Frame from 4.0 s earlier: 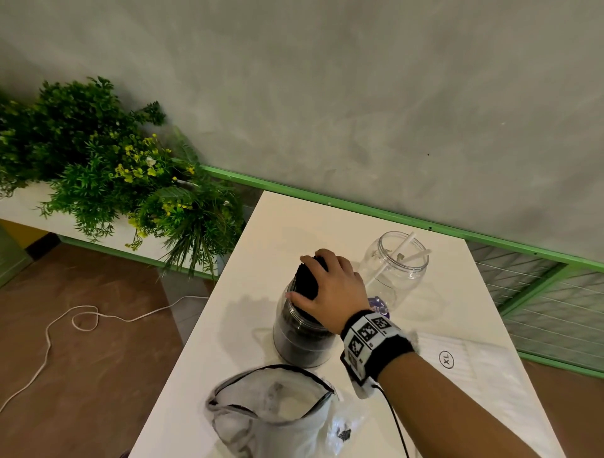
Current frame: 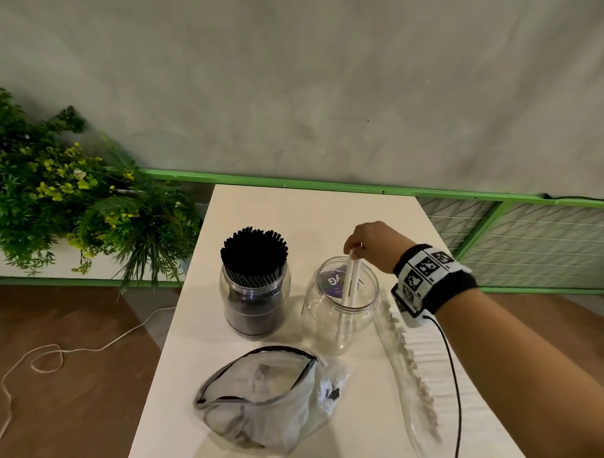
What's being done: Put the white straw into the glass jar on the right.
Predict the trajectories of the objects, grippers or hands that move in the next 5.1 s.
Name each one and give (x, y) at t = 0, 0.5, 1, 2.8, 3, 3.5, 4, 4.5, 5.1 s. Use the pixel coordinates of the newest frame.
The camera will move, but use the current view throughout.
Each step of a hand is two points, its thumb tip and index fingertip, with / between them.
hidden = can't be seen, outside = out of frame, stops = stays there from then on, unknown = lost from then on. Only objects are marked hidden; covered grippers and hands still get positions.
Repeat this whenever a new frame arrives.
round clear glass jar: (340, 306) hidden hidden (427, 310) stops
frosted plastic zip bag: (444, 382) (444, 382) (444, 382) hidden (468, 352) (483, 332) (474, 327) (489, 321) (462, 321)
bundle of white straws: (448, 382) (448, 382) (448, 382) hidden (453, 351) (465, 337) (461, 339) (452, 331) (451, 332)

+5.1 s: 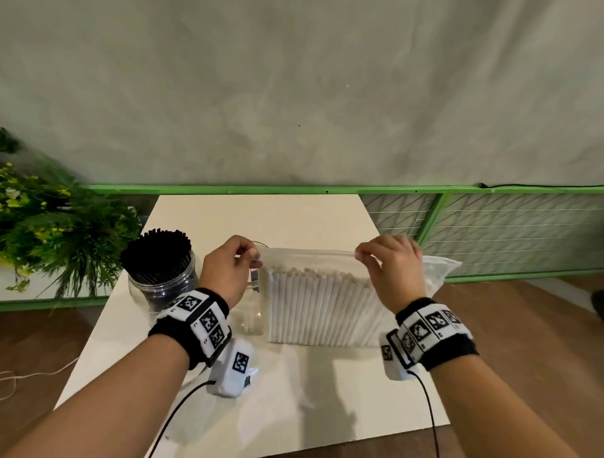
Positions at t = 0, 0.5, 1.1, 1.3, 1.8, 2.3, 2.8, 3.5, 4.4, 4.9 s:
frosted plastic zip bag: (335, 297) (344, 300) (368, 303) (366, 305) (359, 265) (335, 262) (334, 284) (337, 302) (344, 305) (349, 304)
bundle of white straws: (326, 308) (342, 310) (370, 314) (368, 312) (361, 272) (340, 267) (339, 284) (340, 302) (344, 322) (343, 333)
left hand: (249, 248)/(254, 252) (248, 245)/(255, 250) (376, 307)/(384, 241) (357, 292)/(355, 276) (330, 264)/(316, 257) (294, 271)/(292, 262) (296, 293)/(292, 270) (295, 306)/(292, 285) (298, 291)/(292, 287) (290, 282)/(291, 283)
right hand: (360, 254)/(359, 255) (450, 267)/(444, 260) (456, 274)/(453, 271) (455, 275)/(452, 270) (423, 258)/(413, 260) (400, 244)/(400, 241) (399, 257)/(399, 262) (410, 281)/(409, 281) (421, 268)/(416, 266) (437, 257)/(421, 254)

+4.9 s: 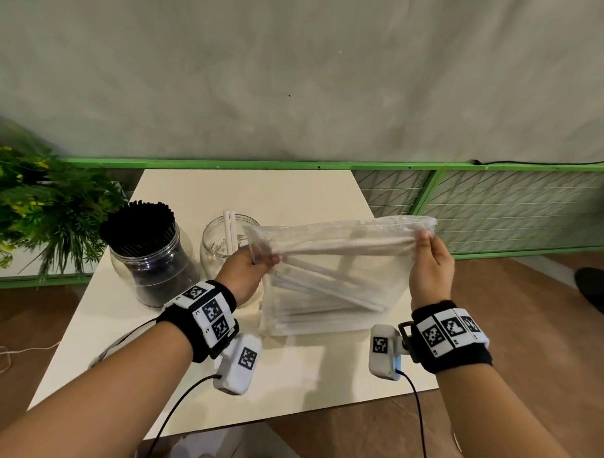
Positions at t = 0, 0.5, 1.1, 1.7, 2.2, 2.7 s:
frosted plastic zip bag: (335, 276) (335, 274) (335, 266) (332, 272) (310, 306) (330, 268)
bundle of white straws: (328, 304) (326, 309) (325, 296) (323, 308) (303, 327) (310, 281)
left hand: (276, 254)/(277, 256) (268, 242)/(263, 247) (267, 235)/(267, 240) (278, 244)/(282, 247) (302, 271)/(301, 277) (286, 326)/(264, 265)
right hand: (424, 229)/(408, 225) (427, 226)/(415, 242) (434, 226)/(425, 231) (342, 240)/(374, 194) (322, 310)/(326, 299) (340, 273)/(337, 270)

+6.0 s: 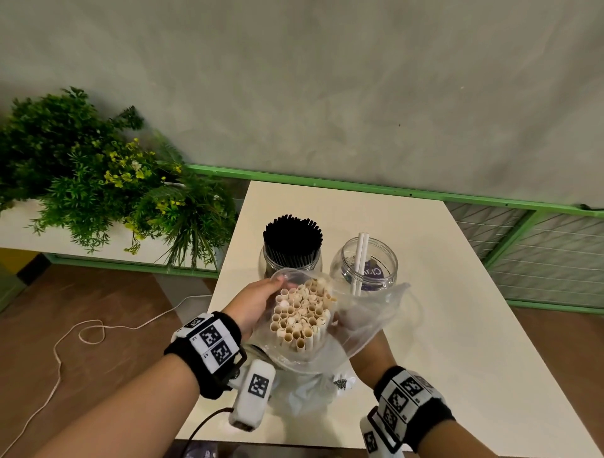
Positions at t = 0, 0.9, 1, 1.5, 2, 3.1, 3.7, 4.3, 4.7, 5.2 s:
frosted plastic zip bag: (326, 323) (334, 311) (339, 309) (334, 314) (329, 329) (317, 361) (320, 367) (305, 371) (294, 365) (289, 366)
bundle of white straws: (302, 319) (311, 310) (312, 311) (313, 304) (314, 303) (315, 309) (316, 319) (312, 318) (300, 307) (309, 314)
left hand: (284, 277)/(299, 291) (327, 318)/(329, 279) (326, 317)/(329, 280) (324, 318)/(325, 280) (326, 320)/(328, 283) (325, 316)/(322, 280) (324, 313)/(322, 280) (325, 314)/(320, 273) (279, 326)/(261, 297) (264, 332)/(267, 330)
right hand: (319, 323)/(331, 340) (368, 312)/(398, 270) (397, 298)/(410, 263) (358, 295)/(334, 272) (334, 290)/(325, 271) (335, 364)/(332, 357) (323, 381)/(339, 317) (307, 382)/(325, 307) (309, 372)/(323, 308) (300, 366)/(324, 311)

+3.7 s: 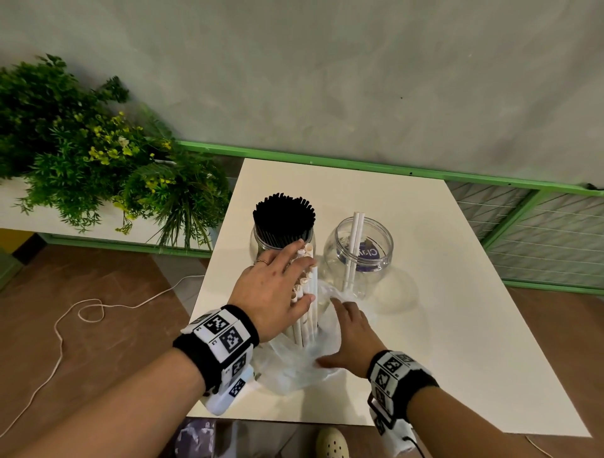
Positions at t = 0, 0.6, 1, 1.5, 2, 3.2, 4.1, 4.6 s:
frosted plastic zip bag: (311, 348) (295, 352) (284, 346) (280, 346) (279, 344) (295, 343) stops
bundle of white straws: (306, 300) (302, 300) (292, 288) (301, 295) (302, 292) (292, 280) (298, 290) (300, 297)
left hand: (314, 295)/(313, 261) (315, 296)/(311, 254) (266, 308)/(251, 278) (256, 313)/(258, 311) (251, 314)/(246, 286) (295, 293)/(282, 235) (304, 286)/(304, 253) (305, 276)/(305, 262)
right hand: (314, 361)/(332, 298) (298, 362)/(318, 288) (300, 352)/(315, 289) (291, 346)/(316, 292) (288, 342)/(308, 291) (284, 309)/(306, 258) (300, 297)/(299, 269) (299, 289)/(301, 275)

